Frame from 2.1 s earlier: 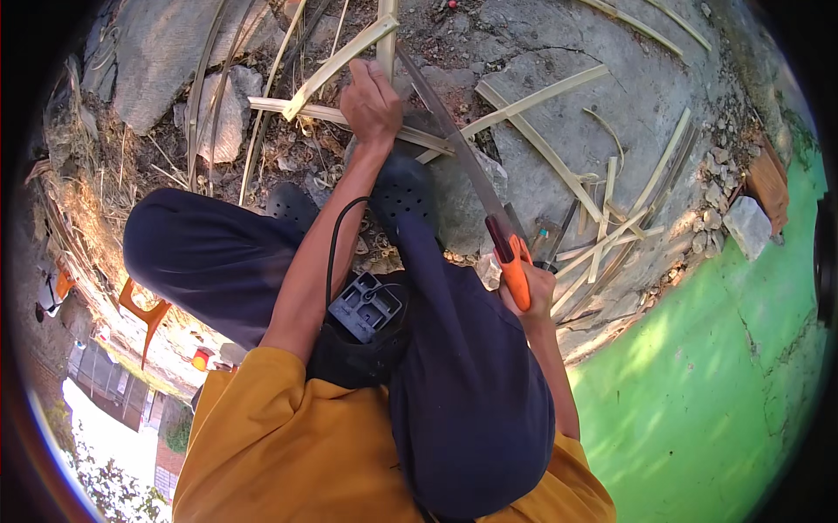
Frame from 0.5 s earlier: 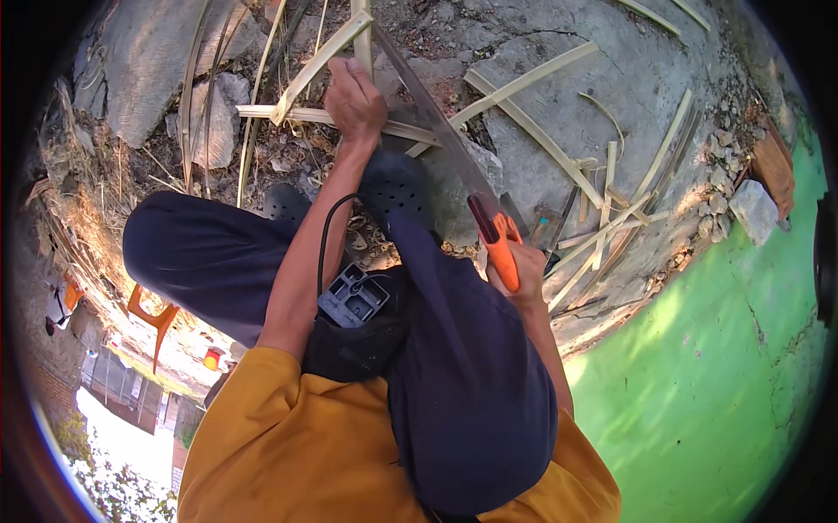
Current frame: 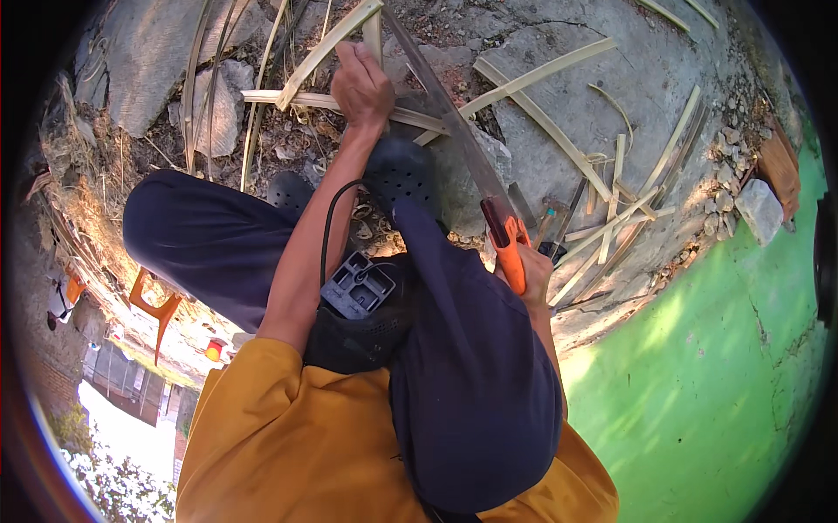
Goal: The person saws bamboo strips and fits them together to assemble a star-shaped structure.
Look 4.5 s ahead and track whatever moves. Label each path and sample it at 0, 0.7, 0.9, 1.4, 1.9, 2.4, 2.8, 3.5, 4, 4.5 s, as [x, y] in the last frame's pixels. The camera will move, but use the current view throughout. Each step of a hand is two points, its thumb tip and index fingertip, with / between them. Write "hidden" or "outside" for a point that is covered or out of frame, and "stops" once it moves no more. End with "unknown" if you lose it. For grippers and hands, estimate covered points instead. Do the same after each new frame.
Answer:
hand saw with orange handle: [484, 179] [488, 180] [491, 176] [489, 175] [494, 174] [493, 173] [509, 207] [502, 213] [505, 207] [509, 222]
right hand: [499, 260]/[504, 252] [504, 267]/[506, 257] [505, 262]/[508, 251] [508, 261]/[512, 255] [508, 258]/[510, 247] [510, 258]/[509, 245] [515, 292]/[523, 276] [510, 297]/[518, 281] [514, 300]/[522, 283] [524, 309]/[524, 290]

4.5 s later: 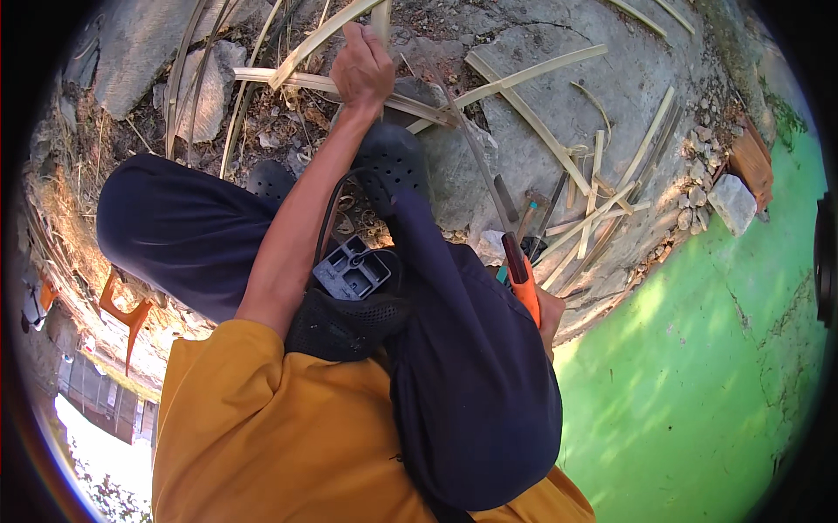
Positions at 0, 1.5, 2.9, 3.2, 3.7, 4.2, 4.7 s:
hand saw with orange handle: [500, 212] [488, 184] [500, 201] [481, 160] [499, 191] [500, 187] [492, 179]
right hand: [516, 299]/[516, 280] [490, 255]/[496, 240] [510, 283]/[516, 275] [500, 258]/[507, 261] [503, 266]/[502, 253] [510, 262]/[512, 248] [504, 258]/[505, 243]

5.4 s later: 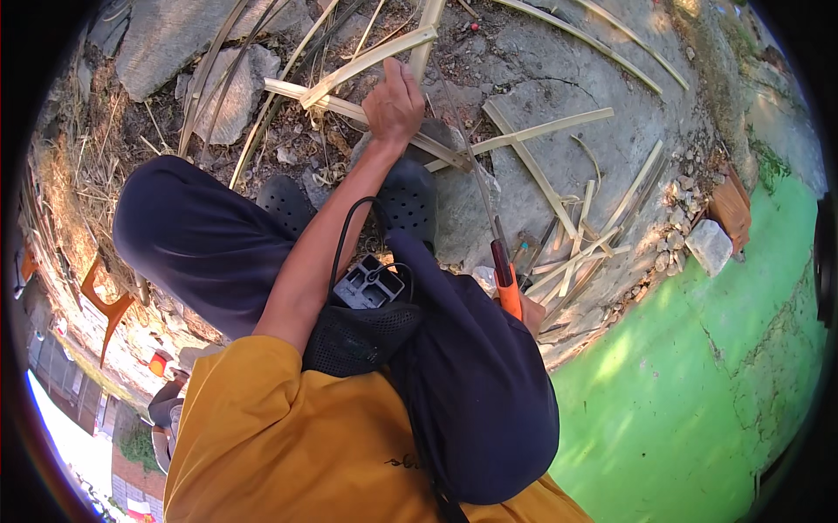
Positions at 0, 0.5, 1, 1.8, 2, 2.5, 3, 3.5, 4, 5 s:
hand saw with orange handle: [494, 222] [495, 223] [487, 208] [499, 208] [494, 204] [493, 203] [507, 204] [508, 204] [493, 206] [528, 175]
star-shaped bamboo strip frame: [354, 112] [353, 111] [353, 113] [353, 111] [353, 112] [356, 112] [353, 111] [353, 112] [345, 99] [363, 81]
left hand: [410, 65]/[404, 70] [409, 64]/[403, 69] [408, 63]/[401, 68] [408, 63]/[402, 68] [409, 63]/[403, 69] [409, 62]/[404, 69] [410, 61]/[404, 69] [406, 64]/[402, 69] [421, 52]/[411, 54] [484, 60]/[472, 44]
right hand: [495, 299]/[499, 287] [494, 281]/[498, 280] [492, 285]/[496, 276] [515, 280]/[514, 278] [509, 285]/[511, 282] [507, 285]/[513, 282] [524, 285]/[527, 271] [524, 279]/[526, 269] [495, 269]/[501, 255] [558, 251]/[563, 256]

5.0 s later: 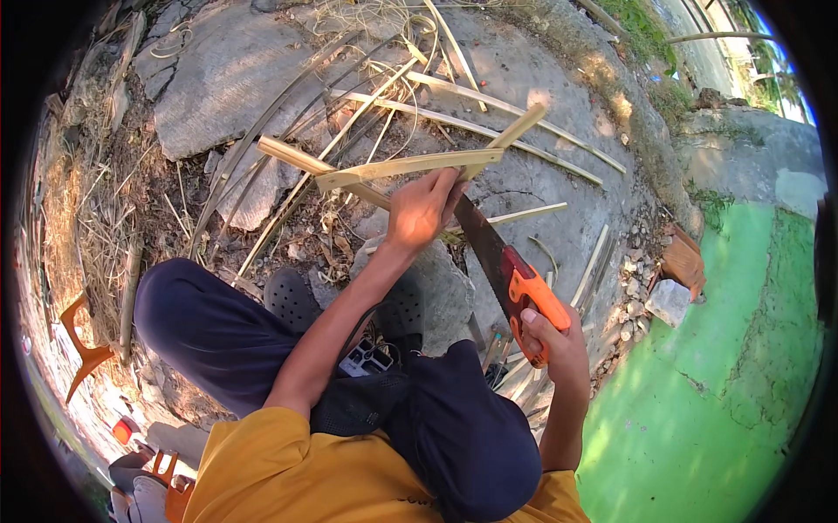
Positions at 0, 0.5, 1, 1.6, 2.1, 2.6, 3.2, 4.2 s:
hand saw with orange handle: [499, 261] [548, 212] [613, 236] [540, 246] [529, 243] [534, 249] stops
star-shaped bamboo strip frame: [380, 194] [409, 167] [352, 130] [349, 163] [360, 129] [392, 156] [415, 168] [458, 170]
left hand: [465, 181]/[457, 169] [472, 205]/[472, 193] [386, 73]/[387, 80] [408, 88]/[423, 99] [416, 89]/[424, 101] [421, 101]/[414, 111] [408, 151]/[401, 144] [459, 163]/[451, 154]
right hand: [526, 309]/[531, 314] [607, 266]/[608, 266] [588, 287]/[592, 286] [505, 276]/[523, 266] [489, 278]/[503, 268] [540, 251]/[565, 227] [450, 252]/[457, 255] [486, 254]/[497, 257]

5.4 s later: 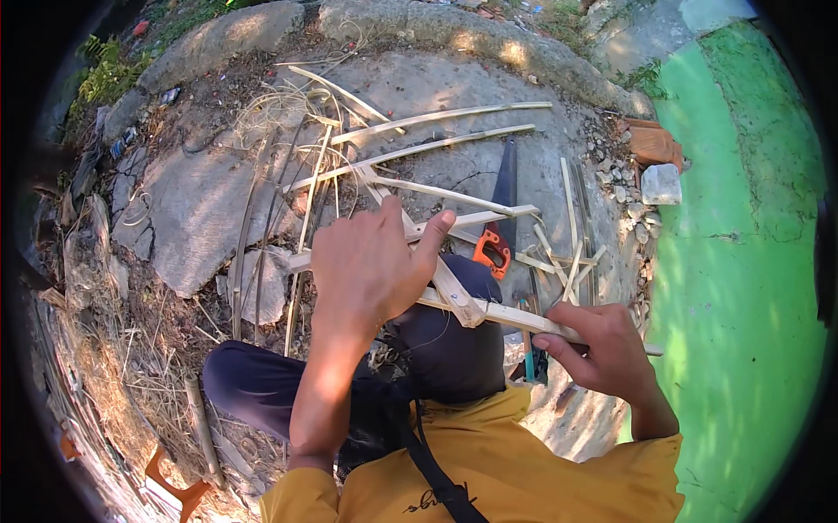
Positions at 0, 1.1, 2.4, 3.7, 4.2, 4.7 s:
star-shaped bamboo strip frame: [429, 242] [402, 219] [358, 280] [357, 275] [332, 265] [356, 154]
left hand: [443, 217]/[389, 231] [416, 227]/[392, 197] [434, 181]/[391, 202] [439, 188]/[392, 205] [418, 172]/[359, 188] [331, 203]/[305, 140]
right hand: [539, 339]/[553, 326] [475, 333]/[485, 327] [528, 267]/[526, 292] [493, 261]/[488, 282] [484, 273]/[496, 263] [528, 194]/[512, 159]

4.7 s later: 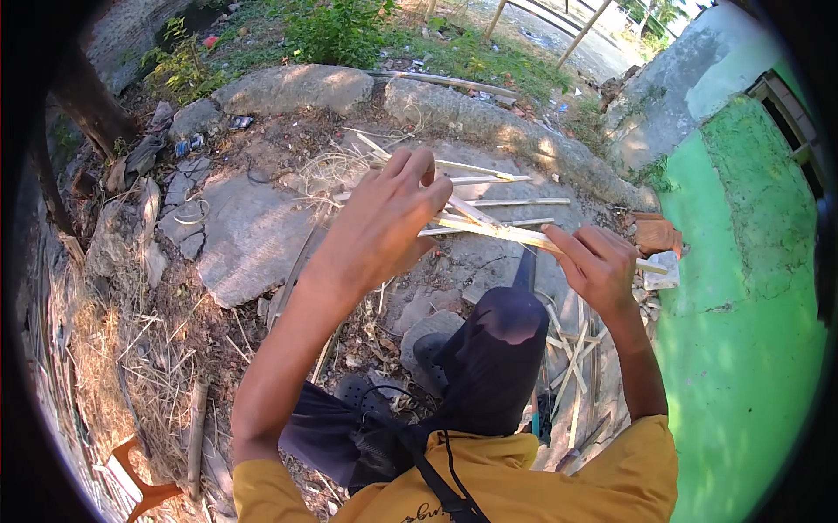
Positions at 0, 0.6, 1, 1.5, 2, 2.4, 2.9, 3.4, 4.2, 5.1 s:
star-shaped bamboo strip frame: [458, 209] [467, 246] [459, 246] [463, 247] [459, 207] [454, 187] [465, 174] [445, 237] [383, 246] [446, 323]
left hand: [436, 237]/[434, 191] [426, 272]/[430, 253] [423, 271]/[427, 251] [434, 282]/[436, 255] [430, 248]/[425, 220] [437, 234]/[427, 205] [444, 220]/[439, 209] [416, 241]/[423, 225] [399, 190]/[393, 175] [485, 248]/[458, 258]
right hand: [556, 251]/[550, 226] [551, 320]/[552, 317] [534, 323]/[534, 327] [520, 319]/[517, 324] [521, 286]/[524, 286] [506, 251]/[507, 253] [489, 217]/[493, 218] [508, 241]/[513, 239] [526, 185]/[533, 206] [561, 294]/[564, 312]

